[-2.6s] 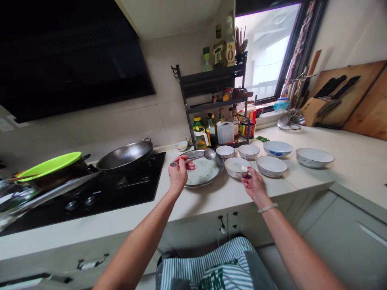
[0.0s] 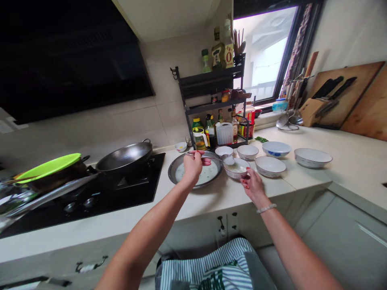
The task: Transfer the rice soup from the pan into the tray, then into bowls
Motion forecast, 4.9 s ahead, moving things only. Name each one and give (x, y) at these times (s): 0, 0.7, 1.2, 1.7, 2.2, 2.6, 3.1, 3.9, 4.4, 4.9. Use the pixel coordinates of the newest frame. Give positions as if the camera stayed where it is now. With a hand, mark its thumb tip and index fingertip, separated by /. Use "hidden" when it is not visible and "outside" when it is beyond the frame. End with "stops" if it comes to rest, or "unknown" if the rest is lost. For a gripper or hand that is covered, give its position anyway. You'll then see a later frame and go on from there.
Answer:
metal ladle: (218, 159) (210, 157) (188, 170) (184, 169) (188, 170) (190, 170) (195, 166) (225, 161) (192, 163) (190, 171)
left hand: (199, 152)/(204, 153) (196, 158)/(200, 159) (177, 167)/(179, 169) (166, 166)/(170, 166) (167, 167)/(171, 167) (169, 167)/(172, 166) (174, 163)/(177, 162) (219, 165)/(222, 166) (179, 160)/(182, 162) (175, 166)/(178, 169)

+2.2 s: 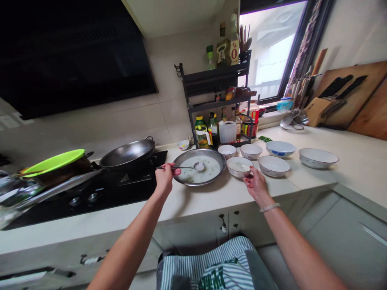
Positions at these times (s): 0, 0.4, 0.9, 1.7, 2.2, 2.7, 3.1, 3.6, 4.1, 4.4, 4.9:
metal ladle: (191, 168) (193, 167) (198, 164) (229, 159) (195, 161) (193, 169) (191, 167) (192, 167) (198, 163) (212, 156) (229, 162)
left hand: (170, 165)/(173, 164) (172, 164)/(175, 163) (176, 160)/(180, 159) (223, 163)/(225, 164) (183, 157)/(185, 160) (178, 164)/(181, 166) (170, 164)/(174, 164) (172, 165)/(175, 164) (177, 159)/(180, 158) (192, 150)/(195, 150) (224, 164)/(227, 166)

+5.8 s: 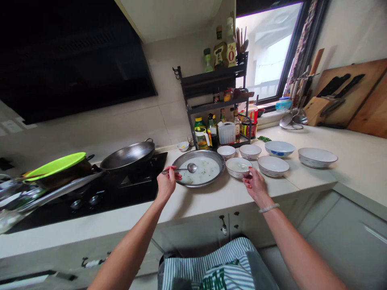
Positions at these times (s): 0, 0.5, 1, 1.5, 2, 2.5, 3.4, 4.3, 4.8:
metal ladle: (185, 169) (183, 168) (191, 169) (198, 168) (217, 158) (226, 162) (192, 170) (194, 168) (198, 166)
left hand: (174, 167)/(177, 168) (166, 166)/(170, 166) (170, 167)/(173, 167) (175, 164)/(179, 164) (197, 151)/(201, 154) (223, 170)/(225, 170) (177, 165)/(180, 167) (172, 166)/(175, 165) (176, 163)/(180, 162)

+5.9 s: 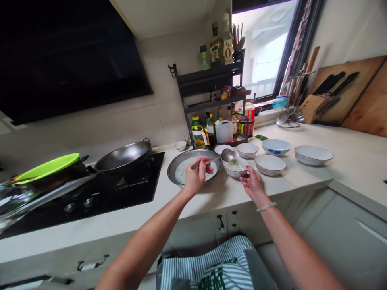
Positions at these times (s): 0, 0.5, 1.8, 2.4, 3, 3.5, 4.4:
metal ladle: (218, 158) (187, 168) (188, 169) (194, 164) (217, 158) (216, 157) (187, 169)
left hand: (206, 159)/(208, 160) (171, 165)/(175, 167) (167, 167)/(170, 166) (172, 162)/(175, 161) (201, 150)/(205, 153) (199, 156)/(202, 158) (167, 167)/(171, 167)

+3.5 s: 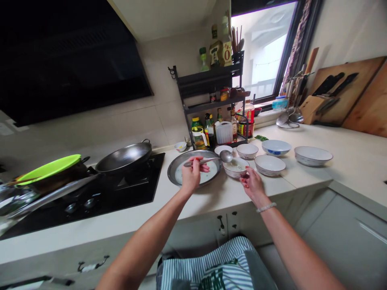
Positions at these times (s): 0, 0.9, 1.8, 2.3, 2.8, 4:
metal ladle: (216, 158) (187, 170) (189, 169) (191, 169) (205, 158) (183, 168)
left hand: (199, 157)/(202, 159) (167, 168)/(171, 167) (168, 167)/(172, 166) (169, 166)/(173, 165) (184, 154)/(188, 153) (172, 166)/(175, 167)

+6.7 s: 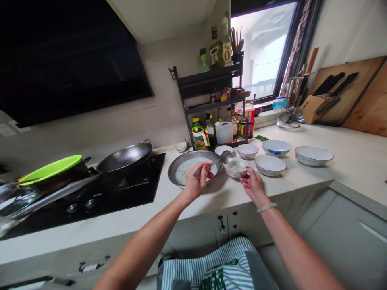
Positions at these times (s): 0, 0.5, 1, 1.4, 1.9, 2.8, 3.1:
metal ladle: (218, 161) (186, 169) (186, 169) (188, 169) (189, 170) (213, 158) (221, 157)
left hand: (208, 165)/(210, 165) (172, 165)/(175, 168) (167, 166)/(170, 166) (166, 166)/(170, 166) (168, 167)/(171, 166) (193, 151)/(197, 153) (212, 156)/(214, 158)

